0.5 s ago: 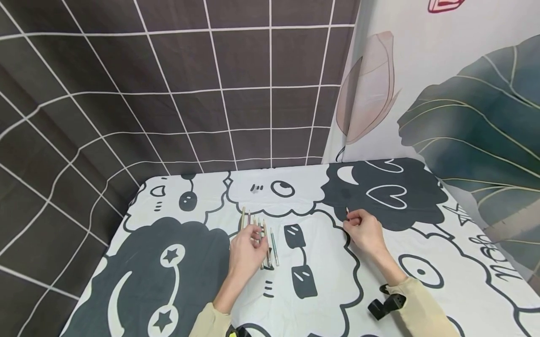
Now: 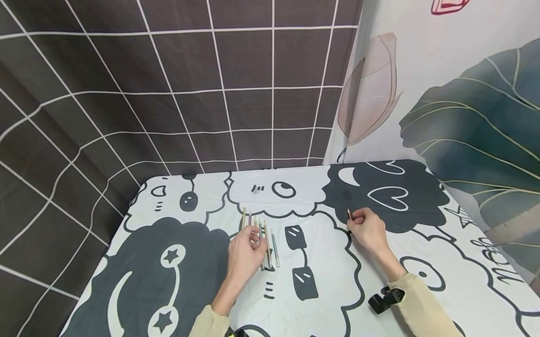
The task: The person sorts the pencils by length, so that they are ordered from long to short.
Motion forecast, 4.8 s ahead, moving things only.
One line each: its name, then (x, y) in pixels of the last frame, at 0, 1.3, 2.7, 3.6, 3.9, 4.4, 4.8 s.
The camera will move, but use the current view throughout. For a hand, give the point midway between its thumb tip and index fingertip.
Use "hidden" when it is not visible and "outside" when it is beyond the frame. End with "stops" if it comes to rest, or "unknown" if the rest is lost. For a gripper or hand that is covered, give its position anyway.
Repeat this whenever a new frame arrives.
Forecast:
short pink pencil: (350, 217) (350, 218) (338, 218) (318, 235) (310, 238) (298, 241) (291, 245)
right hand: (358, 220) (356, 219) (344, 219) (322, 232) (314, 235) (302, 243) (294, 246)

